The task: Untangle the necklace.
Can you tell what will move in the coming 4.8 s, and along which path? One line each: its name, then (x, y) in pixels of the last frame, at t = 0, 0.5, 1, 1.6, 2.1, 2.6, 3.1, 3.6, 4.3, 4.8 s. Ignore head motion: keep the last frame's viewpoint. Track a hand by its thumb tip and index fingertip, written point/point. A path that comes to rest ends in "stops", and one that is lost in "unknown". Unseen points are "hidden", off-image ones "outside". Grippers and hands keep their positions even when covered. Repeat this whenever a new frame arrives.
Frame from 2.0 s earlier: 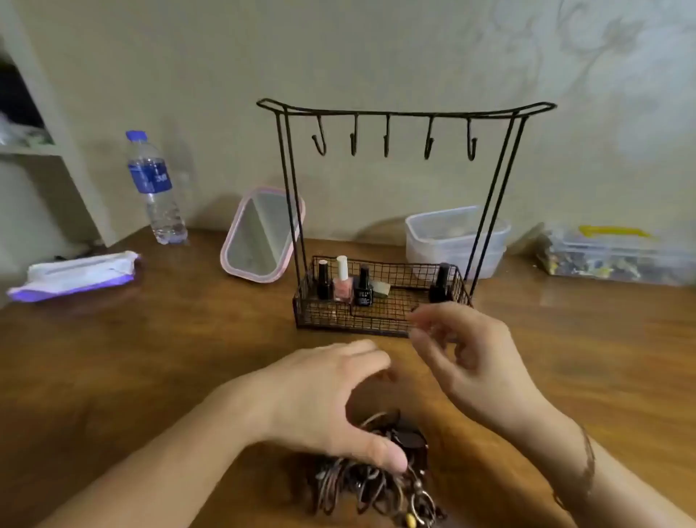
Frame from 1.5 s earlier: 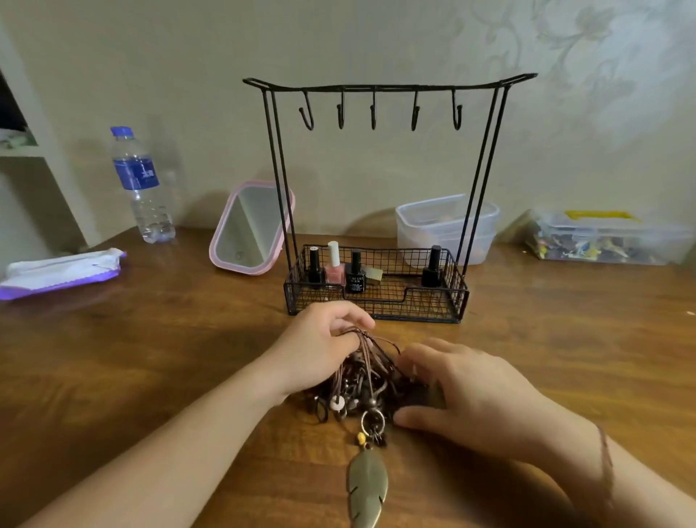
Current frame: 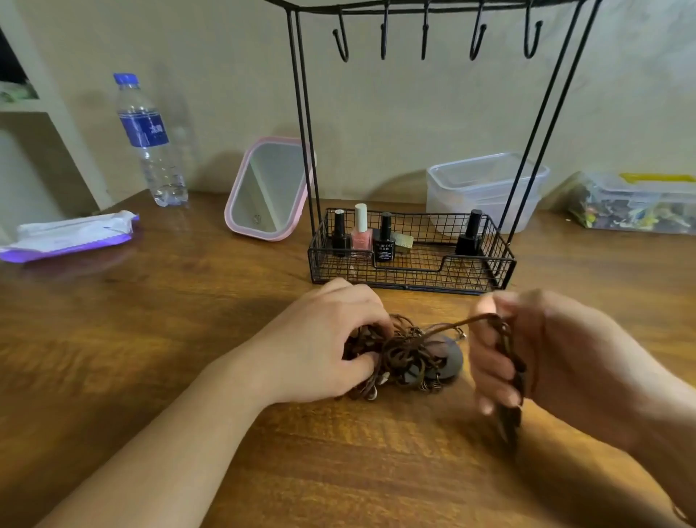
tangled bunch of cord necklaces with pendants: (405, 354) (395, 345) (392, 360) (402, 375) (436, 370) (424, 374) (436, 389) (408, 369) (379, 366) (389, 372)
left hand: (384, 354)/(402, 341) (377, 285)/(393, 302) (382, 268)/(395, 272) (424, 324)/(421, 298) (440, 335)/(445, 323) (462, 361)/(469, 366) (458, 408)/(457, 400) (403, 381)/(415, 329) (347, 273)/(343, 316) (382, 335)/(385, 341)
right hand: (488, 315)/(494, 352) (486, 329)/(506, 368) (434, 343)/(441, 364) (495, 276)/(479, 284) (551, 244)/(533, 256) (552, 242)/(535, 255) (597, 217)/(592, 238) (584, 221)/(576, 276) (424, 417)/(467, 391) (432, 369)/(453, 386)

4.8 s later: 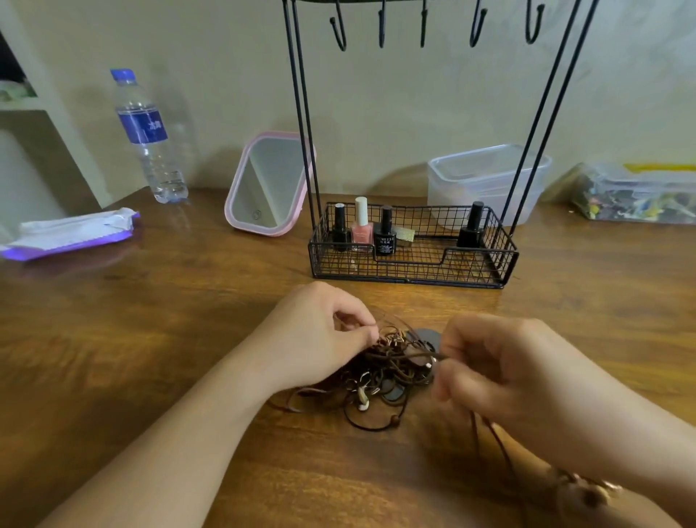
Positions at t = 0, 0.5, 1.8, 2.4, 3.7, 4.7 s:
tangled bunch of cord necklaces with pendants: (389, 365) (371, 361) (376, 372) (395, 381) (407, 388) (386, 376)
left hand: (383, 329)/(386, 334) (361, 238)/(382, 235) (300, 244)/(305, 235) (405, 377)/(428, 351) (421, 334)/(417, 341) (389, 332)/(371, 331)
right hand: (433, 361)/(455, 378) (424, 357)/(452, 350) (449, 403)/(473, 410) (466, 377)/(496, 415) (442, 341)/(447, 358) (472, 311)/(467, 328)

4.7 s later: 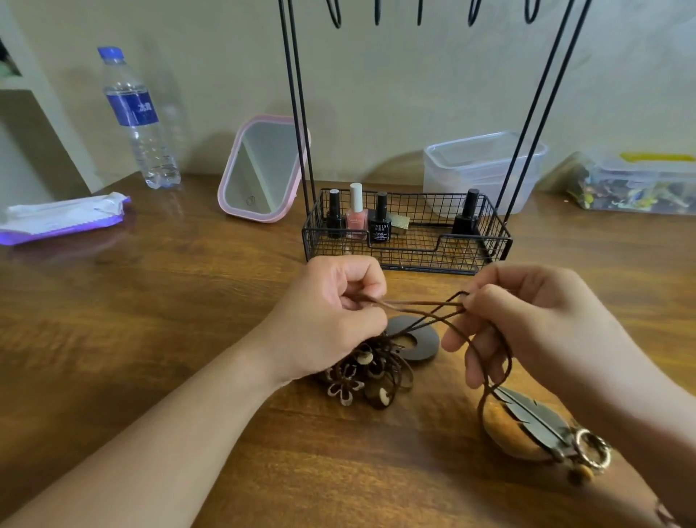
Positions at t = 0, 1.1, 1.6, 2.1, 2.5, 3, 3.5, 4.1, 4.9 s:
tangled bunch of cord necklaces with pendants: (378, 359) (353, 377) (366, 374) (375, 371) (382, 369) (370, 348) (370, 356) (410, 370) (375, 328)
left hand: (382, 316)/(364, 314) (341, 222)/(419, 230) unknown
right hand: (465, 295)/(459, 312) (417, 314)/(412, 334) unknown

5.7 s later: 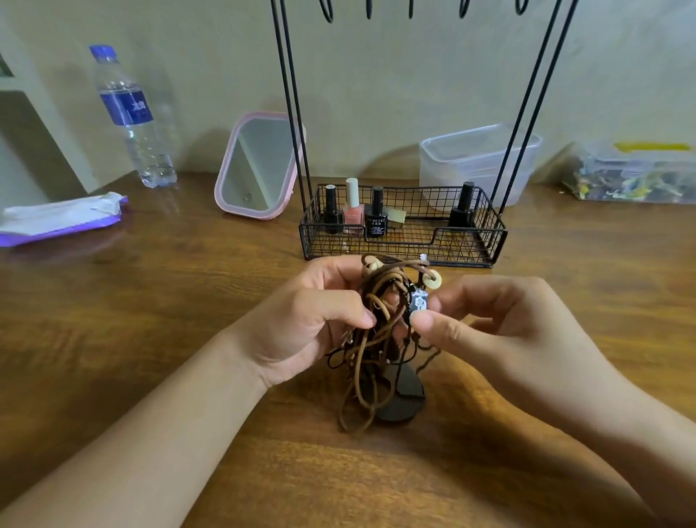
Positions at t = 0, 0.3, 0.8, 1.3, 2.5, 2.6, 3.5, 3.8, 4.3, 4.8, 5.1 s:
tangled bunch of cord necklaces with pendants: (383, 332) (380, 334) (373, 330) (391, 357) (387, 354) (388, 357) (384, 352) (385, 352) (388, 352) (389, 352) (395, 363)
left hand: (376, 320)/(404, 306) (388, 277)/(400, 296) (339, 247)/(363, 269) (413, 287)/(424, 284) (399, 291)/(411, 288) (406, 294)/(405, 275) (399, 279)/(405, 274) (395, 275)/(401, 270) (382, 263)/(392, 260) (385, 270)/(386, 267) (417, 291)/(408, 282)
right hand: (414, 323)/(421, 336) (466, 268)/(451, 283) (475, 260)/(486, 275) (471, 267)/(459, 279) (461, 291)/(446, 271) (461, 291)/(444, 266) (460, 290)/(443, 263) (463, 292)/(444, 266) (462, 294)/(445, 269) (458, 282)/(433, 254) (448, 287)/(429, 253)

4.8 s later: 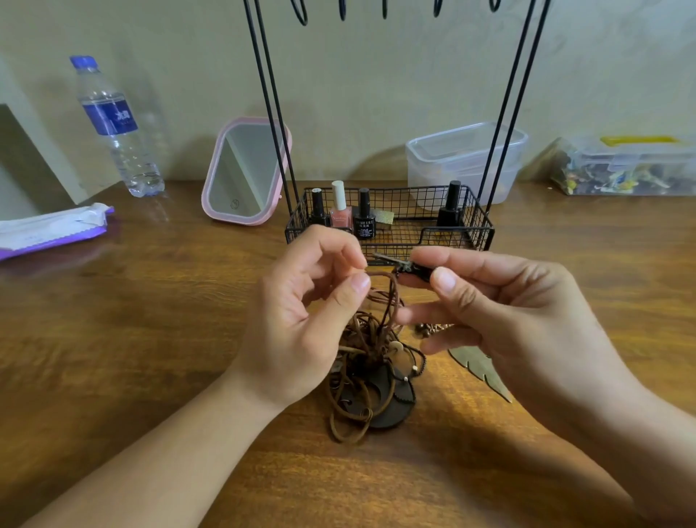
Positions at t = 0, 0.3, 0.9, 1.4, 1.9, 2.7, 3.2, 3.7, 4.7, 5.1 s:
tangled bunch of cord necklaces with pendants: (372, 357) (377, 368) (383, 371) (381, 378) (384, 367) (386, 376) (377, 377) (379, 394) (386, 410) (383, 416)
left hand: (366, 274)/(368, 270) (398, 294)/(390, 284) (400, 286)/(414, 287) (398, 282)/(417, 289) (389, 284)/(416, 284) (397, 302)/(377, 285) (395, 297)/(400, 279) (410, 322)/(412, 325) (419, 322)/(402, 360) (413, 311)/(368, 364)
right hand: (438, 283)/(413, 256) (428, 289)/(408, 254) (422, 300)/(442, 286) (421, 292)/(433, 282) (441, 296)/(442, 273) (438, 308)/(443, 282) (433, 313)/(440, 294) (398, 331)/(413, 323) (427, 370)/(434, 351) (453, 332)/(472, 303)

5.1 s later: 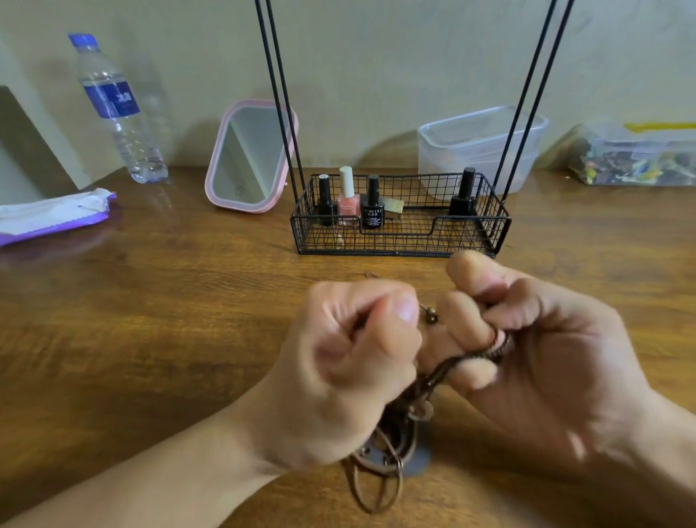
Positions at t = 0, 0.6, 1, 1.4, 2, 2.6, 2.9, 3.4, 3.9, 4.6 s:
tangled bunch of cord necklaces with pendants: (397, 419) (365, 335) (367, 329) (362, 327) (359, 325) (365, 332) (367, 333) (364, 337) (368, 338) (353, 344)
left hand: (431, 304)/(380, 361) (308, 227)/(303, 264) (314, 265)/(363, 241) (255, 272)/(282, 257) (331, 250)/(336, 245) (364, 266)/(384, 265) (370, 278)/(375, 297) (291, 214)/(301, 233) (367, 266)/(372, 248) (331, 314)/(367, 313)
right hand: (473, 327)/(494, 296) (523, 248)/(543, 231) (494, 246)/(510, 235) (501, 244)/(510, 242) (442, 293)/(439, 291) (450, 265)/(444, 307) (450, 265)/(458, 325) (464, 267)/(498, 325) (474, 312)/(444, 302) (508, 227)/(511, 235)

